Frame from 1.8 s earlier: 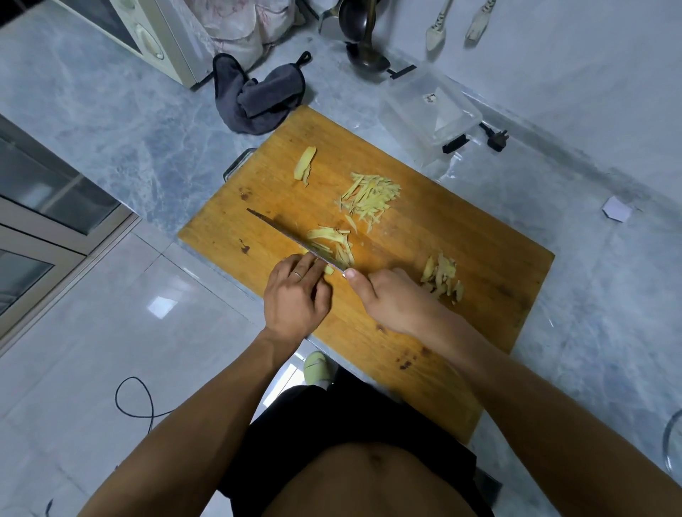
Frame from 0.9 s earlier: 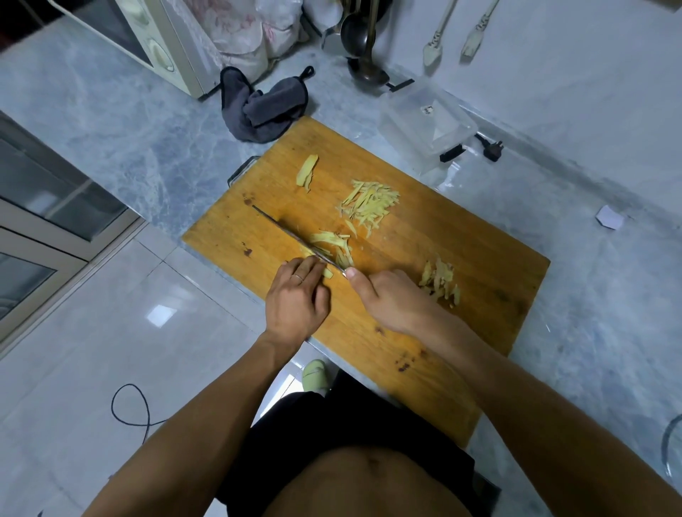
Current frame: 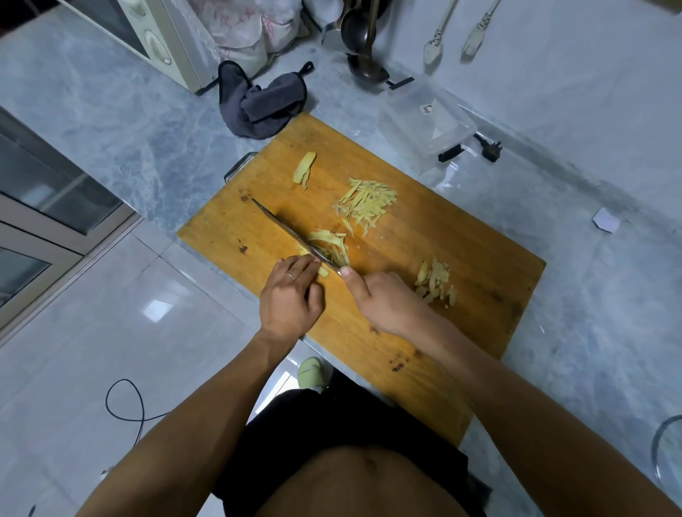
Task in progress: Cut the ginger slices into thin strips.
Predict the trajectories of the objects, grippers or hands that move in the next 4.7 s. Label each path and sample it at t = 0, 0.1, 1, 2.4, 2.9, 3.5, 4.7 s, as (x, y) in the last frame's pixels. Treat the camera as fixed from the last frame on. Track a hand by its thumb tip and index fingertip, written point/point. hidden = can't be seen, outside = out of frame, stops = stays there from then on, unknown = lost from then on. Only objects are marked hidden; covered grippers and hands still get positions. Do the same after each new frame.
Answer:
kitchen knife with patterned blade: (307, 246) (307, 247) (305, 261) (300, 259) stops
left hand: (311, 282)/(316, 266) (309, 283)/(316, 265) (309, 295)/(313, 273) (309, 292)/(313, 280) stops
right hand: (341, 265)/(367, 311) (343, 263)/(369, 310) (335, 284)/(362, 328) (331, 283)/(354, 327) (332, 286)/(355, 326) (325, 282)/(351, 325) (325, 283)/(350, 327)

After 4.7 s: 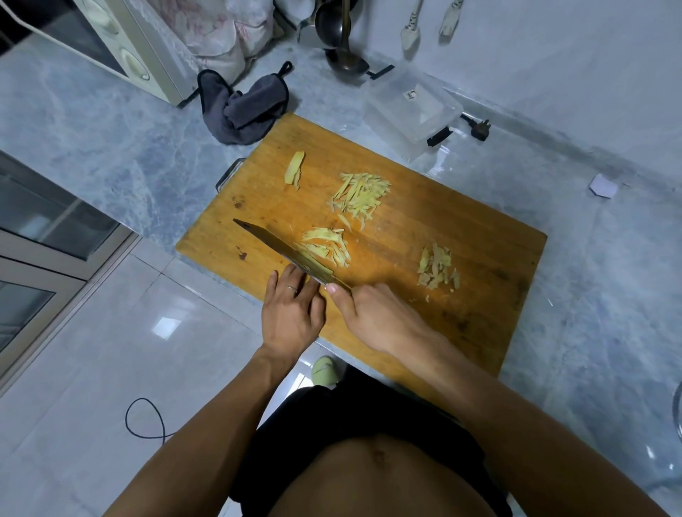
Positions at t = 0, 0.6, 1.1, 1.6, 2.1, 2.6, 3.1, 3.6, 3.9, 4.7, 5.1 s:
kitchen knife with patterned blade: (297, 257) (298, 257) (298, 258) (299, 262) (335, 235) (367, 280) (388, 277) (389, 224) (389, 211) (376, 207) (390, 193)
small batch of ginger strips: (325, 247) (325, 247) (325, 247) (325, 247) (325, 247) (325, 247) (325, 247) (338, 249) (339, 242) (331, 239) (359, 211)
left hand: (313, 292)/(315, 281) (313, 292)/(315, 283) (313, 291)/(315, 283) (311, 292)/(313, 286) (291, 278)/(301, 262) (353, 256)/(353, 234) (305, 224)/(306, 226) (325, 260)/(336, 243) (330, 222)/(335, 225) (322, 251)/(315, 219) (341, 205)/(348, 190)
right hand: (328, 281)/(357, 322) (328, 281)/(356, 323) (328, 281)/(356, 322) (329, 284)/(353, 322) (372, 263)/(399, 302) (389, 319)/(422, 305) (409, 312)/(445, 313) (413, 266)/(439, 304) (411, 252)/(428, 292) (400, 245)/(414, 290) (416, 232)/(422, 277)

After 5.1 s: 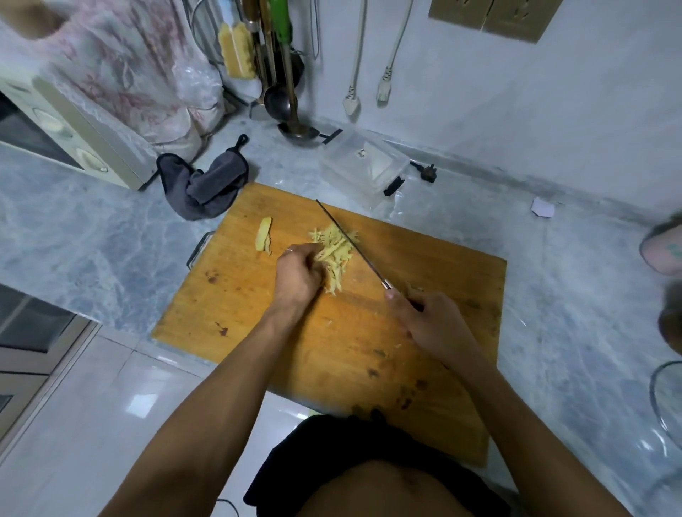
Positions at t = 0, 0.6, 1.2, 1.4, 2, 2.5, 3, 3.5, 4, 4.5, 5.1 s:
kitchen knife with patterned blade: (359, 252) (342, 249) (326, 269) (308, 284) (320, 298) (328, 310) (330, 321) (328, 320) (326, 324) (330, 318) (331, 317)
stack of ginger slices: (263, 233) (265, 226) (255, 283) (236, 300) (292, 349) (298, 354) stops
single thin ginger slice: hidden hidden (263, 296) (269, 308) (269, 308) (273, 305) (294, 344) (271, 346) (272, 351) (295, 347) (295, 342)
left hand: (315, 263)/(319, 248) (266, 235)/(260, 233) (261, 293)/(260, 297) (236, 309)/(243, 307) (286, 344)/(283, 353) (266, 309)/(270, 306) (290, 335)/(299, 335) (265, 340)/(276, 333) (256, 355)/(265, 340) (285, 342)/(288, 334) (281, 332)/(278, 329)
right hand: (389, 287)/(403, 325) (374, 278)/(386, 321) (356, 299)/(372, 337) (340, 316)/(359, 351) (353, 331)/(370, 367) (360, 346)/(375, 380) (361, 357)/(373, 390) (360, 356)/(372, 387) (357, 358)/(374, 388) (362, 353)/(375, 384) (363, 351)/(375, 381)

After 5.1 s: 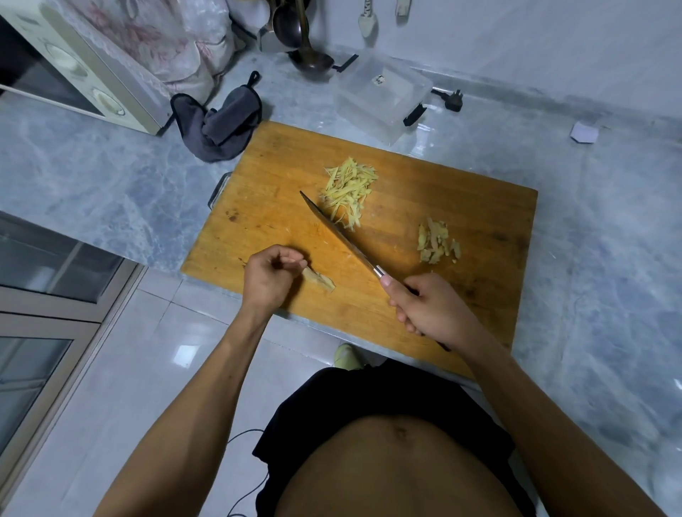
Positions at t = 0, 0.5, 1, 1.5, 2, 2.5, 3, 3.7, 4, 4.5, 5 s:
kitchen knife with patterned blade: (348, 244) (332, 251) (308, 277) (310, 274) (317, 291) (313, 289) (312, 284) stops
left hand: (300, 266)/(298, 263) (305, 282)/(312, 267) (306, 290)/(308, 281) (316, 302)/(313, 284) (317, 305)/(316, 291) (316, 304)/(315, 290) (316, 303)/(314, 287) (315, 303)/(313, 292) stops
right hand: (380, 275)/(393, 307) (369, 273)/(387, 307) (351, 287)/(395, 308) (349, 276)/(384, 313) (344, 303)/(373, 333) (339, 301)/(376, 329) (338, 297)/(372, 329) (338, 299)/(375, 328) (332, 300)/(356, 323) (333, 301)/(362, 328) (334, 298)/(369, 327)

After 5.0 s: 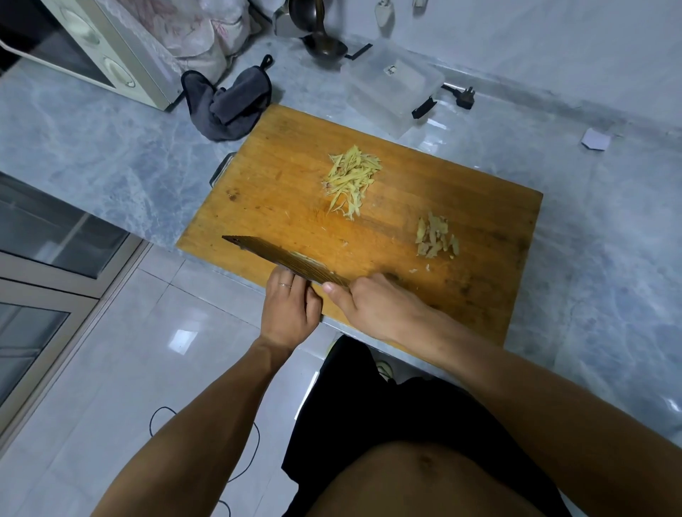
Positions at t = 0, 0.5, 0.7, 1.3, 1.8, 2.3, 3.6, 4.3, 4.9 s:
kitchen knife with patterned blade: (298, 264) (295, 265) (292, 263) (292, 263) (294, 261) (288, 260) (290, 245) (287, 252) (288, 253)
left hand: (308, 285)/(307, 278) (309, 284)/(307, 292) (308, 284)/(305, 283) (305, 282)/(303, 283) (308, 282)/(306, 272) (307, 283)/(303, 285) (305, 280)/(298, 260) (305, 284)/(300, 266) (306, 284)/(304, 262)
right hand: (324, 280)/(359, 312) (317, 283)/(350, 312) (315, 281)/(350, 314) (321, 275)/(359, 311) (322, 276)/(349, 306) (316, 276)/(353, 310) (327, 249)/(364, 291) (327, 264)/(370, 300) (326, 265)/(368, 301)

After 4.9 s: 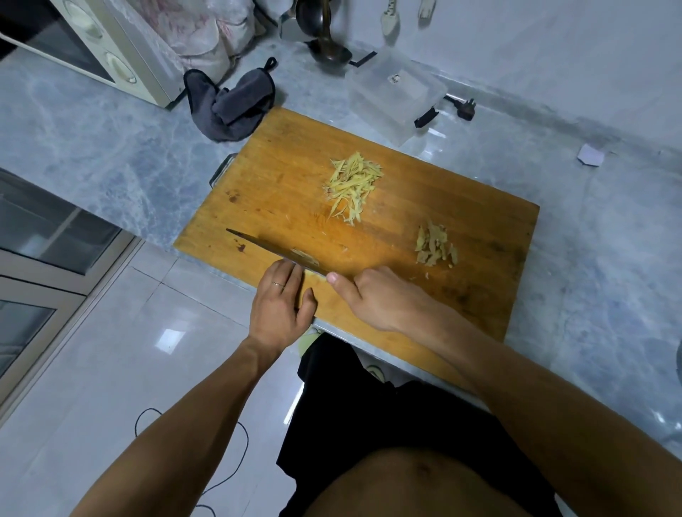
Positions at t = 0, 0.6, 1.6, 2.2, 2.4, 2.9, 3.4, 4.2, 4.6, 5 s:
kitchen knife with patterned blade: (289, 257) (282, 254) (284, 253) (276, 248) (276, 246) (282, 245) (281, 249) (295, 251) (290, 253) (287, 253)
left hand: (305, 288)/(302, 266) (305, 286)/(301, 269) (304, 287)/(300, 269) (299, 286)/(290, 264) stops
right hand: (327, 270)/(368, 307) (321, 270)/(360, 304) (324, 267)/(361, 302) (314, 261)/(351, 297) (314, 259)/(351, 296) (320, 257)/(356, 292) (320, 263)/(356, 298) (336, 261)/(375, 295) (332, 261)/(373, 296) (327, 266)/(364, 302)

